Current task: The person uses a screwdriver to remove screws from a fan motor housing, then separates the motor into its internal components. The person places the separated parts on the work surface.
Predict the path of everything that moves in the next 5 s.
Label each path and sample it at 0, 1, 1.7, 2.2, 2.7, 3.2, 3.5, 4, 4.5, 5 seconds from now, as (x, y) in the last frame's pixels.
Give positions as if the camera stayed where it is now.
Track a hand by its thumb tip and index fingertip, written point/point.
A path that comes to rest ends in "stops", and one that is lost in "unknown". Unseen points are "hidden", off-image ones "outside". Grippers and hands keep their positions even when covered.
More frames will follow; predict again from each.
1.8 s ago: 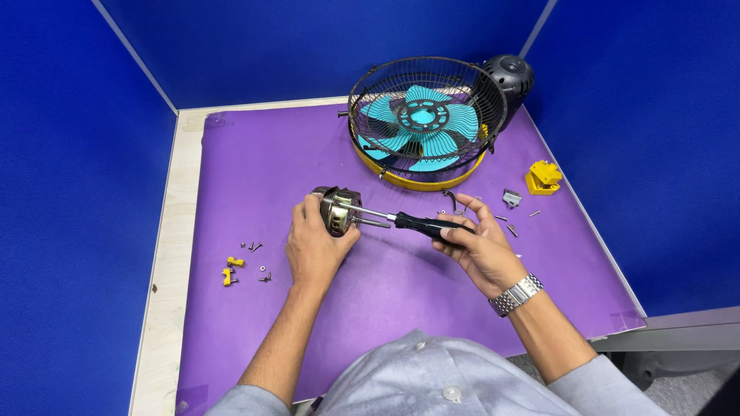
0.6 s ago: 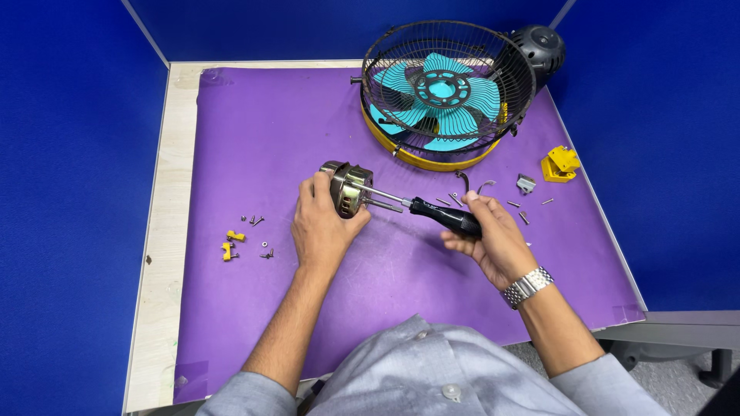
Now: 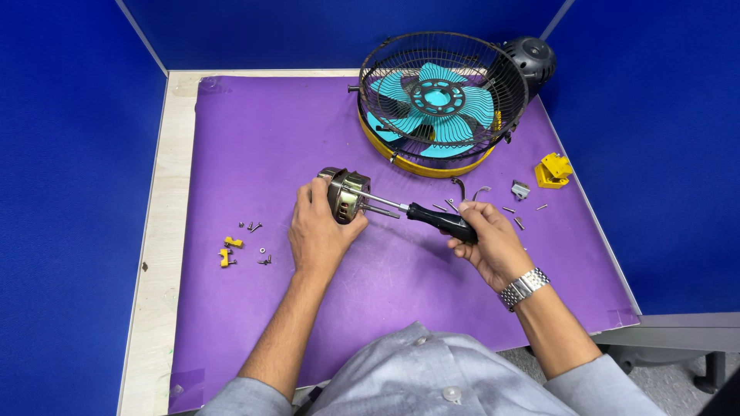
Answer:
right hand: (462, 205)/(461, 208) (480, 201)/(467, 201) (462, 204)/(450, 204) (477, 197)/(457, 206) (461, 213)/(460, 196) (463, 215)/(462, 199) (463, 205)/(459, 200) (474, 200)/(455, 211) (472, 197)/(458, 200) (469, 196)/(466, 193)

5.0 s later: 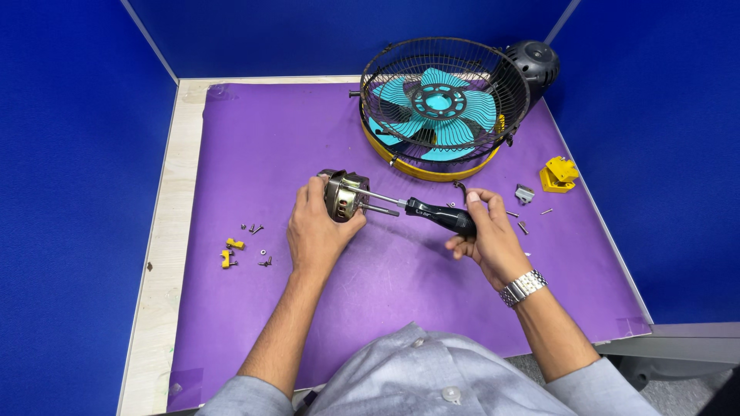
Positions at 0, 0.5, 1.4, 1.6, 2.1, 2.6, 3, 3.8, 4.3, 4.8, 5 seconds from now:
black-handled screwdriver: (416, 207) (416, 208) (416, 208) (408, 207) (434, 200) (417, 206) (417, 207) (416, 204) (416, 202) (417, 204) (415, 209)
right hand: (467, 197)/(465, 194) (470, 196)/(465, 193) (459, 215)/(466, 193) (446, 226)/(459, 191) (479, 208)/(485, 196) (459, 213)/(461, 207) (457, 214)/(461, 207) (460, 205)/(462, 191) (463, 206)/(472, 189) (466, 207)/(465, 196) (472, 209)/(460, 208)

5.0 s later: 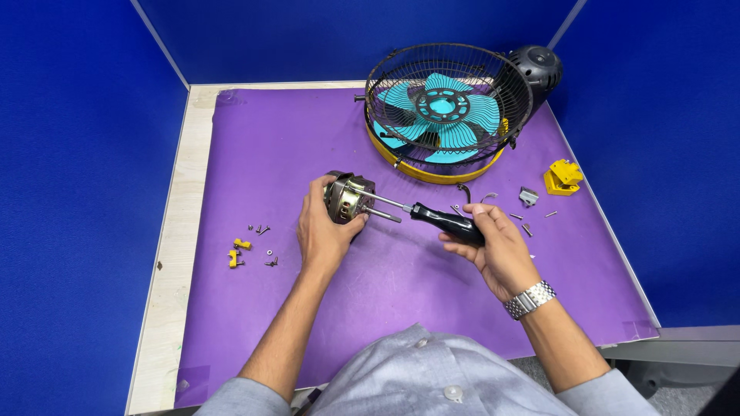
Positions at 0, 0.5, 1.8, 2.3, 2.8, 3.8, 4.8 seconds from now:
right hand: (477, 213)/(466, 212) (474, 217)/(464, 210) (462, 226)/(475, 198) (462, 216)/(471, 204) (475, 208)/(470, 206) (480, 203)/(475, 209) (464, 222)/(468, 196)

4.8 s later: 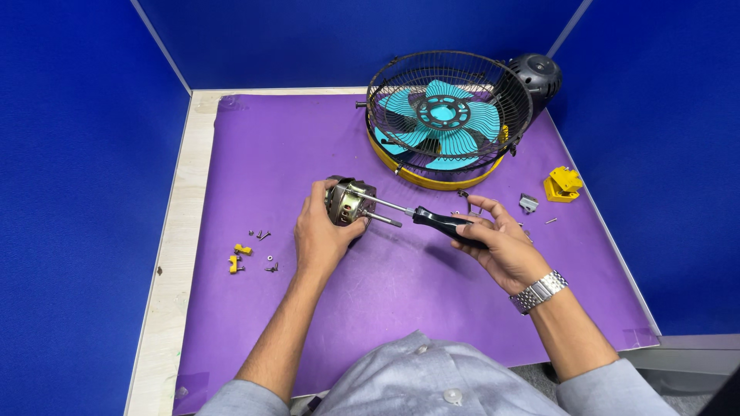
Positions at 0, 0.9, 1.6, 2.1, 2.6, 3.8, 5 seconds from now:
left hand: (364, 220)/(333, 183) (364, 221)/(333, 184) (365, 221)/(333, 184) (324, 187)/(329, 182) stops
right hand: (464, 225)/(467, 199) (466, 213)/(468, 197) (471, 215)/(465, 216) (464, 220)/(466, 206) (465, 215)/(466, 197) (466, 203)/(457, 203) (462, 213)/(469, 189)

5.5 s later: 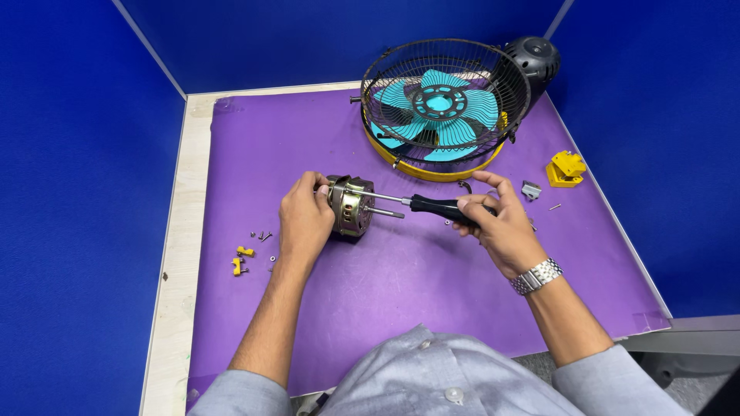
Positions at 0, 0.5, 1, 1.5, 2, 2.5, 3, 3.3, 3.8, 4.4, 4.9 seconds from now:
right hand: (463, 205)/(473, 177) (465, 199)/(468, 186) (472, 190)/(466, 184) (467, 211)/(474, 182) (461, 210)/(469, 183) (462, 209)/(469, 186) (469, 191)/(464, 189) (464, 213)/(473, 178) (463, 209)/(470, 180) (460, 212)/(470, 178) (462, 200)/(466, 182)

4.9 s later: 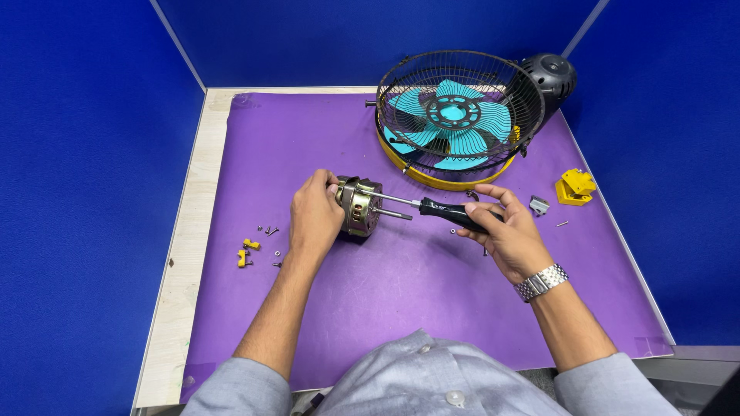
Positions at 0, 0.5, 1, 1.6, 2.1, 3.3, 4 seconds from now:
black-handled screwdriver: (430, 207) (429, 207) (429, 203) (441, 206) (445, 205) (487, 238) (504, 244)
metal fan motor: (356, 207) (356, 206) (354, 204) (356, 199) (364, 190) (373, 186) (373, 186)
left hand: (332, 186)/(332, 185) (330, 185)/(331, 183) (321, 179)/(324, 180) (328, 182)/(330, 180) (354, 183)/(357, 180) (403, 268)/(407, 259) (461, 273)/(458, 236)
right hand: (472, 206)/(476, 189) (468, 220)/(478, 184) (468, 218)/(473, 185) (483, 216)/(487, 191) (487, 216)/(492, 195) (529, 256)/(534, 236) (547, 264)/(554, 247)

